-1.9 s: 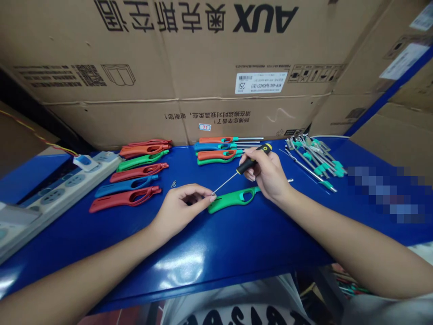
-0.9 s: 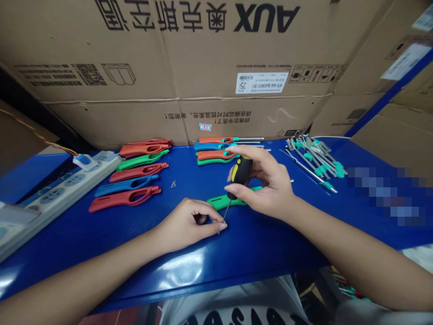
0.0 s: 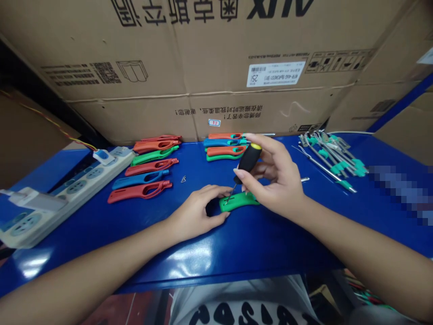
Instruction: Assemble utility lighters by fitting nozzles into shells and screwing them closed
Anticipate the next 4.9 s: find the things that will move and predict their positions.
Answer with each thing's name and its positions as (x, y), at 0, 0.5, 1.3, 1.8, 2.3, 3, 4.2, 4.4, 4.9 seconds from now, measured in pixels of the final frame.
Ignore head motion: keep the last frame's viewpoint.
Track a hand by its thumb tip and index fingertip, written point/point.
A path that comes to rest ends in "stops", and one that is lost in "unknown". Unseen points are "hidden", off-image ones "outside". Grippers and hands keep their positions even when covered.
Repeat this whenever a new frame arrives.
black and yellow screwdriver: (244, 167) (243, 170) (241, 174) (234, 177) hidden hidden (222, 183) (228, 183) (227, 179)
green utility lighter: (244, 200) (244, 200) (243, 199) (245, 198) (229, 209) (236, 204) (236, 204) (234, 207) (244, 201)
left hand: (228, 213)/(235, 194) (230, 214)/(233, 198) (230, 214)/(234, 198) (230, 215)/(231, 201) (227, 211)/(232, 199) (230, 213)/(230, 204) (231, 217)/(233, 204) (232, 217)/(235, 202) (232, 218)/(231, 208)
right hand: (238, 175)/(245, 138) (236, 181)/(241, 141) (235, 184)/(241, 145) (234, 186)/(224, 151) (197, 167)/(194, 155) (210, 172)/(206, 163) (220, 178)/(194, 164) (212, 198)/(217, 177) (228, 168)/(214, 161)

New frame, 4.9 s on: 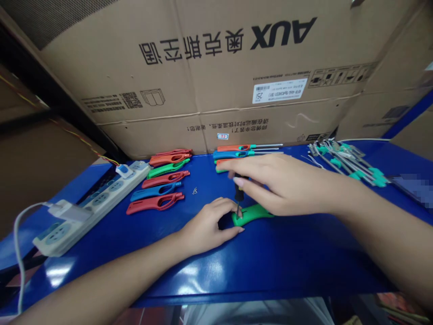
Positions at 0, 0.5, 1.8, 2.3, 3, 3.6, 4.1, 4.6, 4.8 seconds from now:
black and yellow screwdriver: (239, 192) (238, 191) (238, 195) (238, 202) (241, 196) (234, 197) (235, 198) (235, 185) (252, 173)
green utility lighter: (256, 213) (256, 213) (253, 214) (242, 221) (249, 218) (251, 216) (250, 216) (242, 219) (253, 213)
left hand: (244, 230)/(243, 220) (244, 231)/(243, 221) (243, 230)/(243, 218) (244, 230)/(245, 217) (244, 230)/(246, 211) (243, 230)/(246, 214) (243, 229)/(245, 215) (243, 228)/(244, 218) (228, 229)/(238, 206)
right hand: (240, 182)/(226, 175) (241, 186)/(216, 172) (234, 195)/(220, 182) (227, 210)/(236, 199) (226, 205)/(222, 190) (234, 194)/(210, 188) (235, 200)/(208, 190) (226, 187)/(234, 180) (246, 152)/(253, 157)

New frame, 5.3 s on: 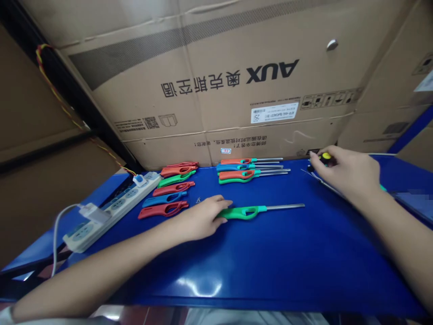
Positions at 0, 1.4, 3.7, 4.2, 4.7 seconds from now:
black and yellow screwdriver: (321, 162) (304, 175) (300, 174) (297, 181) (297, 181)
green utility lighter: (249, 212) (247, 161) (241, 160) stops
red lighter shell half: (163, 209) (163, 209) (170, 208) (182, 222) (239, 221)
red lighter shell half: (163, 212) hidden (170, 211) (183, 225) (240, 225)
left hand: (225, 219)/(235, 207) (230, 167)/(236, 162) (169, 213)/(169, 209) (179, 234)/(177, 239) (241, 232)/(248, 217)
right hand: (314, 155)/(323, 158) (298, 177)/(301, 176) (288, 174)/(295, 165) (261, 207)/(256, 203) (259, 230)/(263, 229)

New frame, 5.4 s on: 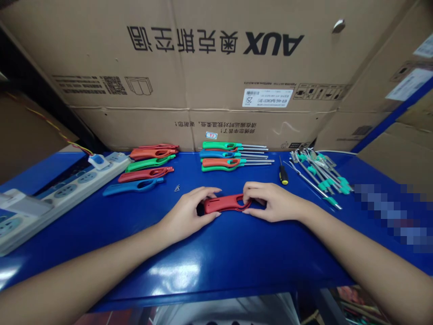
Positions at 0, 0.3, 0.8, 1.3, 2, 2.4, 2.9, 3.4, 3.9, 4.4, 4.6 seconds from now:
red lighter shell half: (227, 202) (227, 200) (230, 189) (228, 191) (230, 191) (234, 177) (238, 208) (239, 214) (231, 212) (233, 211) (233, 209)
red lighter shell half: (227, 206) (227, 203) (230, 193) (228, 197) (229, 196) (231, 193) (230, 193) (234, 194) (228, 194) (227, 193) (222, 191)
left hand: (219, 212)/(222, 192) (217, 211)/(222, 191) (216, 206)/(218, 194) (217, 202)/(217, 186) (216, 198)/(216, 187) (217, 200)/(214, 192) (214, 201)/(212, 193) (222, 215)/(225, 204) (222, 219)/(224, 208) stops
right hand: (245, 212)/(246, 207) (245, 204)/(247, 205) (247, 197)/(251, 200) (245, 201)/(249, 201) (248, 201)/(250, 203) (251, 187)/(252, 188) (248, 195)/(250, 200) (248, 197)/(251, 199) (248, 208)/(245, 201) (247, 198)/(243, 197) (266, 173)/(257, 167)

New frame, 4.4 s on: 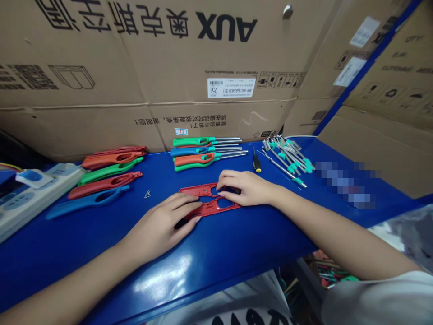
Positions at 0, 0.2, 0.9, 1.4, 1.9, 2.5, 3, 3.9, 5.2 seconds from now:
red lighter shell half: (210, 208) (210, 207) (202, 206) (199, 207) (189, 215) (182, 223) (184, 221) (181, 217) (190, 212)
metal lighter nozzle with wires: hidden hidden (274, 156) (268, 141) (225, 183) (198, 205) (200, 203) (201, 207) (199, 217)
left hand: (197, 219)/(205, 207) (197, 220)/(202, 207) (191, 217)/(194, 211) (188, 216)/(191, 213) (187, 210)/(189, 199) (189, 213)/(194, 209) (189, 211)/(191, 207) (191, 216)/(195, 210) (198, 223)/(196, 222)
right hand: (222, 192)/(218, 192) (239, 165)/(230, 160) (271, 161)/(273, 161) (269, 143)/(268, 144) (222, 187)/(224, 185) (206, 209)/(196, 205) (207, 206)/(202, 201) (209, 209)/(201, 202) (210, 212)/(206, 214)

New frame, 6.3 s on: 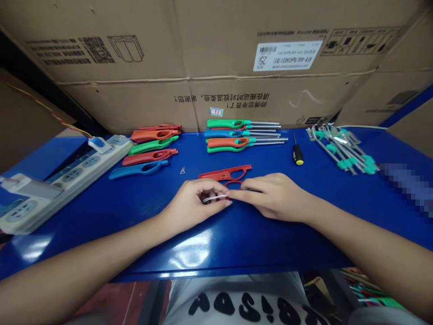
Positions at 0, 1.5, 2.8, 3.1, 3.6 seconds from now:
red lighter shell half: (220, 194) (227, 193) (229, 195) stops
metal lighter nozzle with wires: (229, 194) (255, 185) (255, 191) stops
left hand: (230, 202)/(229, 197) (219, 191)/(229, 188) (222, 194)/(230, 193) stops
right hand: (253, 194)/(230, 193) (255, 190)/(252, 188) (254, 192)/(255, 197) (255, 194)/(260, 199) (256, 195)/(265, 201)

